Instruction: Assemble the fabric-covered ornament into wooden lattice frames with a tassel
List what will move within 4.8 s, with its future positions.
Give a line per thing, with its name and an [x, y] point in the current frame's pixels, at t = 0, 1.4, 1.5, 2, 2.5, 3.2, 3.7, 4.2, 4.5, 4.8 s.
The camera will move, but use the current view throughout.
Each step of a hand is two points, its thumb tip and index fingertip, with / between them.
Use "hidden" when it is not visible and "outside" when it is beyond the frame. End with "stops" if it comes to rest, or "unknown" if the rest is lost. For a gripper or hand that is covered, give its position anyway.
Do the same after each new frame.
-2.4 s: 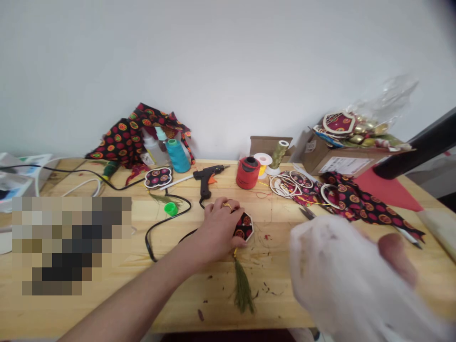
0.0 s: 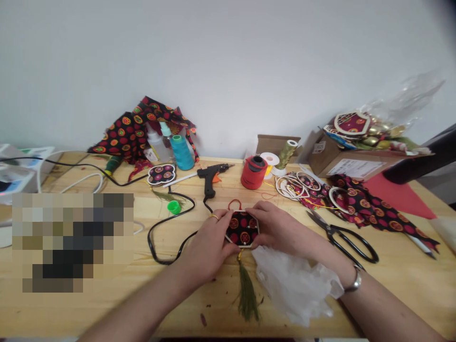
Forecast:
left hand: [235, 243]/[238, 215] [236, 245]/[240, 221] [236, 244]/[239, 221] [237, 244]/[240, 218] [237, 245]/[240, 218] [237, 244]/[241, 216] [238, 245]/[239, 216] [235, 241]/[235, 204] [234, 242]/[228, 204] [234, 243]/[230, 204]
right hand: [253, 238]/[243, 222] [252, 239]/[244, 220] [252, 241]/[243, 220] [253, 244]/[246, 220] [270, 225]/[255, 233] [271, 225]/[256, 236] [261, 233]/[256, 239] [261, 232]/[255, 239] stops

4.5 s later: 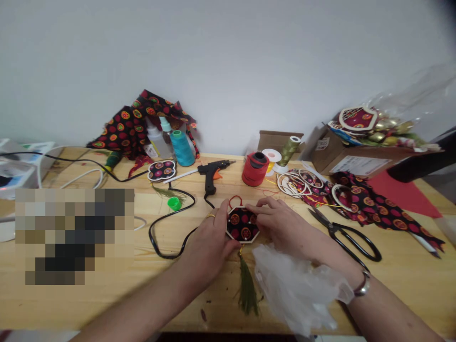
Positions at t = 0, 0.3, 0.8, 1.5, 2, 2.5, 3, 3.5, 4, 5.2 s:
translucent white plastic bag: [300, 287] [300, 287] [300, 287] [300, 287] [300, 287] [289, 282] [256, 274] [228, 265] [227, 268] [232, 273]
left hand: [234, 238]/[229, 201] [235, 239]/[231, 200] [235, 239]/[230, 200] [237, 236]/[230, 200] [253, 267]/[264, 241] [280, 308]/[274, 238] [243, 282]/[257, 249] [227, 250]/[237, 229] [228, 252]/[234, 229] [233, 259]/[239, 241]
right hand: [261, 227]/[254, 234] [262, 225]/[257, 236] [266, 220]/[253, 226] [273, 211]/[263, 213] [323, 291]/[301, 267] [311, 231]/[292, 229] [290, 195]/[282, 196] [287, 215]/[288, 180] outside/[249, 293] [259, 251]/[256, 258]

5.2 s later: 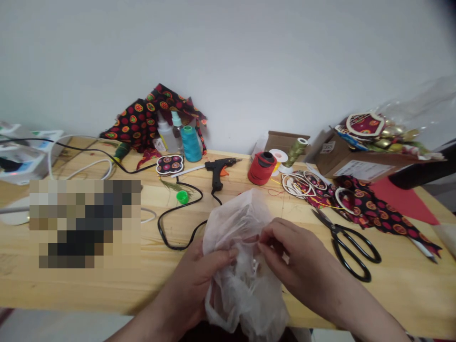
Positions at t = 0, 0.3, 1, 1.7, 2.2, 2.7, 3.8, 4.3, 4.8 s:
translucent white plastic bag: [242, 264] [245, 265] [242, 258] [243, 250] [241, 242] [235, 232] [320, 147] [319, 150] [317, 154]
left hand: [246, 251]/[250, 234] [247, 245]/[247, 235] [249, 248]/[248, 232] [236, 239]/[237, 226] [246, 234]/[244, 216] [231, 213]/[233, 220] [233, 234]/[243, 232] [225, 223]/[233, 216] [249, 225]/[257, 211]
right hand: [267, 245]/[265, 251] [261, 256]/[242, 255] [260, 269]/[248, 271] [293, 222]/[292, 225] [239, 261]/[224, 274] unknown

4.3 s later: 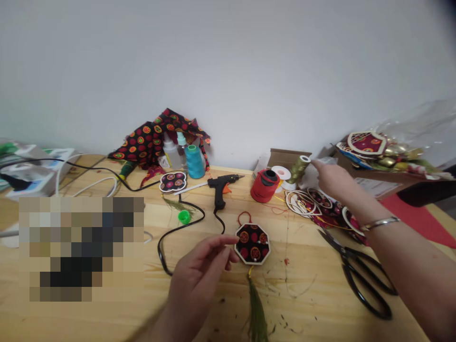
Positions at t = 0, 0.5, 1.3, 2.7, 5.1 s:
left hand: [228, 249]/[236, 241] [254, 252]/[261, 237] [237, 223]/[240, 222] [235, 241]/[235, 261] [257, 300]/[255, 314]

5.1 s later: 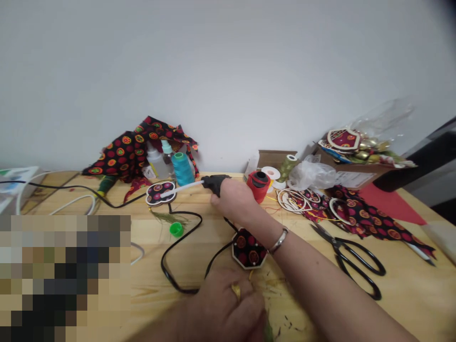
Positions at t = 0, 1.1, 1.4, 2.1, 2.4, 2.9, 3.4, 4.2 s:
black hot glue gun: [215, 183] hidden hidden [286, 233] [284, 234] [284, 234] [283, 236] [285, 239]
left hand: [260, 309]/[260, 324] [239, 249]/[249, 244] [236, 235]/[244, 234] [239, 234]/[246, 233] [236, 231]/[243, 229] [238, 230]/[244, 228] [241, 224]/[248, 227] [243, 226]/[249, 224]

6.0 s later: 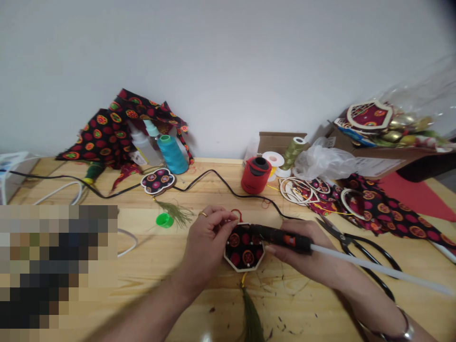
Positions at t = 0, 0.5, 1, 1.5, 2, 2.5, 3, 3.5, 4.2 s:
black hot glue gun: [281, 237] [283, 238] [288, 235] [314, 221] stops
left hand: [235, 220]/[240, 221] [237, 221]/[242, 222] [239, 222]/[246, 224] [241, 225]/[248, 227] [241, 224]/[248, 226] [238, 223]/[245, 225] [239, 225]/[246, 228] [240, 224]/[247, 227] [235, 216]/[240, 213]
right hand: [266, 246]/[286, 253] [266, 245]/[287, 253] [272, 243]/[288, 249] [305, 225]/[293, 234] unknown

